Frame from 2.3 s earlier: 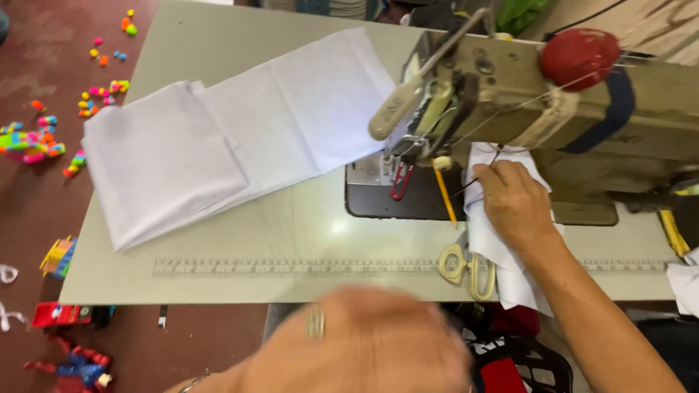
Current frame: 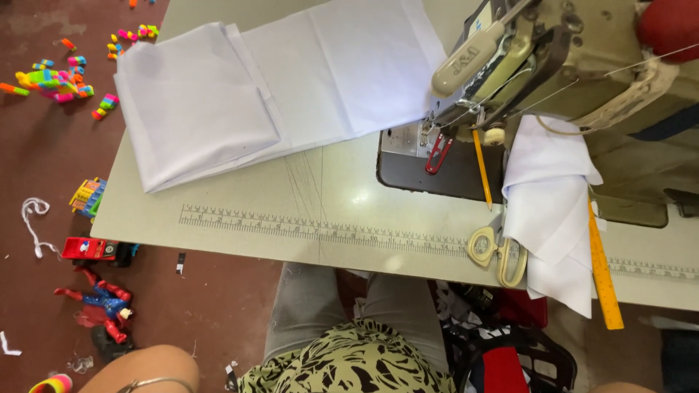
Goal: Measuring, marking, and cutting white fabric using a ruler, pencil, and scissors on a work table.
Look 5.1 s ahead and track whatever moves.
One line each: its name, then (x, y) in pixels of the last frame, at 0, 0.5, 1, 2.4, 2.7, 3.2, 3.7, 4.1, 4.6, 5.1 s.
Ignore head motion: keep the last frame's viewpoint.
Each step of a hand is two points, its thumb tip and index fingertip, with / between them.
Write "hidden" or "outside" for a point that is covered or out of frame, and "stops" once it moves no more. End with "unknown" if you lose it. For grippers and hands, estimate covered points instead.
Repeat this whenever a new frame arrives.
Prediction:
large folded white fabric: (278, 93) (278, 93) (278, 93) (184, 126) (242, 159) (246, 171) (253, 178) (306, 194) (335, 194) (298, 192)

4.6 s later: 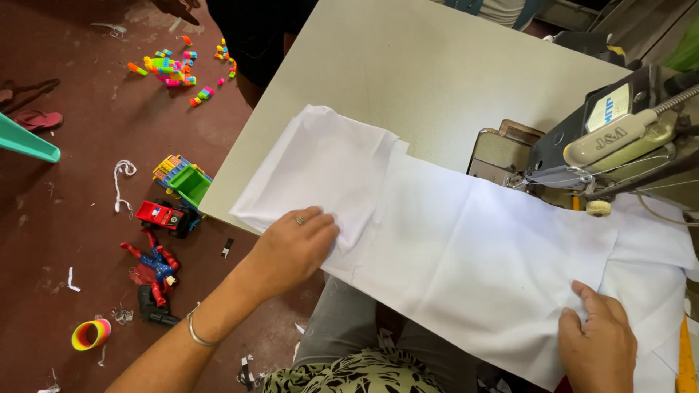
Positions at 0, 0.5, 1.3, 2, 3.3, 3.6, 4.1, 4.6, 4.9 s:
large folded white fabric: (415, 235) (382, 225) (381, 222) (388, 228) (396, 218) (392, 214) (392, 226) (379, 225) (423, 199)
left hand: (328, 232)/(328, 229) (153, 153)/(144, 154) (150, 133)/(108, 100) (131, 130)/(120, 104) (284, 63)/(287, 66) (301, 84)/(295, 84) (402, 164)/(425, 142) (376, 164)/(385, 164) (377, 101)/(385, 104)
right hand: (576, 312)/(575, 284) (588, 318)/(590, 287) (429, 342)/(439, 295) (381, 294)/(358, 271) (483, 235)/(473, 232) (485, 235)/(475, 230) (476, 240)/(469, 235) (508, 314)/(491, 288) (582, 287)/(568, 267)

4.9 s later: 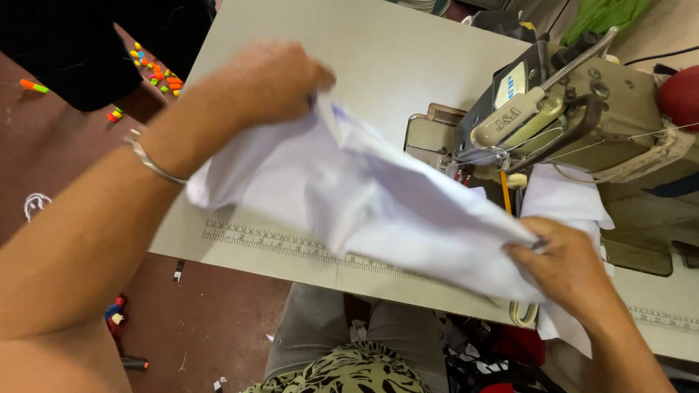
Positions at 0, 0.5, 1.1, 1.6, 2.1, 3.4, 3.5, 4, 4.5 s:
large folded white fabric: (360, 191) (335, 220) (339, 217) (290, 219) (269, 212) (272, 174) (274, 170) (283, 175) (293, 183)
left hand: (295, 98)/(305, 99) (233, 241)/(247, 235) (317, 211)/(302, 163) (261, 225)/(252, 167) (239, 225)/(231, 168) (273, 210)/(239, 157) (284, 214)/(247, 157) (290, 225)/(254, 161) (295, 234)/(267, 165)
right hand: (514, 251)/(501, 234) (478, 309)/(464, 301) (486, 216)/(506, 196) (503, 208)/(510, 186) (432, 225)/(439, 224) (446, 219)/(433, 197) (423, 238)/(408, 205) (388, 268)/(403, 219) (398, 272)/(408, 244)

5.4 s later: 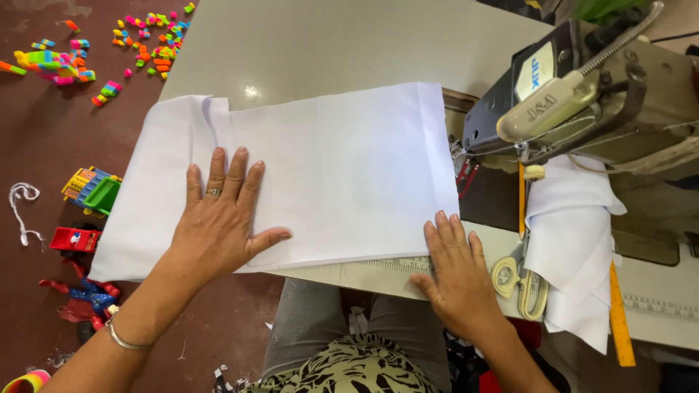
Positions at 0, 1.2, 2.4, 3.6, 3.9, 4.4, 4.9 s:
large folded white fabric: (289, 180) (294, 172) (289, 170) (293, 169) (291, 165) (300, 167) (307, 166)
left hand: (286, 234)/(258, 162) (286, 197)/(254, 150) (245, 254)/(240, 236) (278, 252)/(285, 240) (285, 260)/(283, 243) (224, 147)/(228, 116) (241, 101)/(235, 101)
right hand: (416, 274)/(429, 225) (450, 199)/(459, 201) (308, 274)/(294, 236) (309, 272)/(297, 236) (304, 275)/(290, 239) (299, 279)/(281, 247) (298, 279)/(281, 250)

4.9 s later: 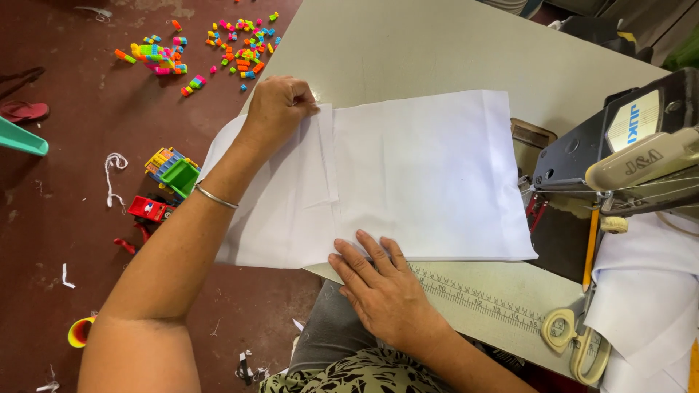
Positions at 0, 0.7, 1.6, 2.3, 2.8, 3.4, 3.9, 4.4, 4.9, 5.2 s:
large folded white fabric: (366, 180) (354, 190) (350, 185) (358, 180) (348, 180) (332, 183) (331, 184) (333, 184) (329, 189) (342, 181)
yellow-orange ruler: outside outside outside outside outside outside outside (583, 292) (387, 197) (362, 184)
left hand: (314, 111)/(309, 111) (317, 134)/(324, 132) (332, 263)/(332, 255) (343, 217)/(333, 171) (337, 218)/(319, 155) (320, 222)/(299, 160) (321, 215)/(298, 157) (325, 217)/(303, 158) (307, 192)/(311, 164) (289, 173)/(297, 156)
right hand: (341, 288)/(330, 257) (349, 266)/(335, 255) (344, 263)/(341, 253) (350, 269)/(344, 254) (407, 288)/(427, 235) outside outside unknown

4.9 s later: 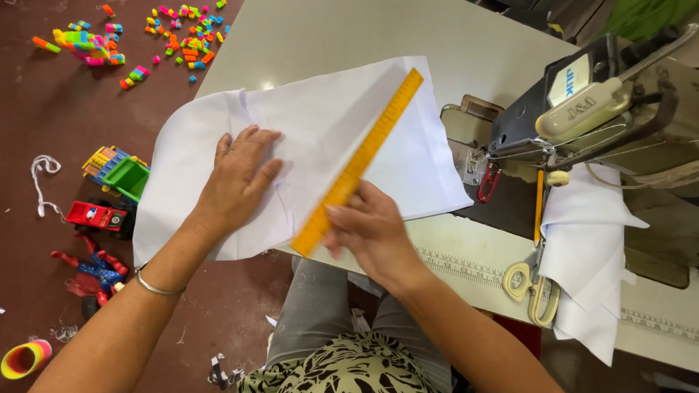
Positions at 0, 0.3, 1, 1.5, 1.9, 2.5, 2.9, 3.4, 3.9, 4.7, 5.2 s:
yellow-orange ruler: (358, 162) (333, 152) (358, 153) (380, 202) (384, 205) (377, 203) (375, 204) (376, 204) (379, 203) (379, 204) (372, 210)
yellow pencil: (538, 205) (538, 205) (538, 205) (538, 205) (538, 205) (538, 205) (538, 205) (538, 205) (538, 205) (544, 189) (553, 179)
left hand: (278, 162)/(279, 136) (258, 141)/(265, 126) (294, 179)/(300, 162) (321, 221)/(319, 204) (323, 225)/(324, 208) (293, 209)/(305, 203) (295, 241)/(290, 213) (294, 227)/(288, 233) (292, 226)/(284, 226) (290, 229)/(295, 218) (298, 226)/(300, 221)
right hand: (332, 211)/(329, 183) (303, 231)/(293, 200) (391, 246)/(413, 203) (414, 245)/(439, 207) (416, 245)/(441, 206) (420, 240)/(438, 201) (421, 241)/(439, 202) (423, 242)/(440, 202) (422, 242)/(441, 202) (544, 216)/(550, 208) (553, 200)/(568, 199)

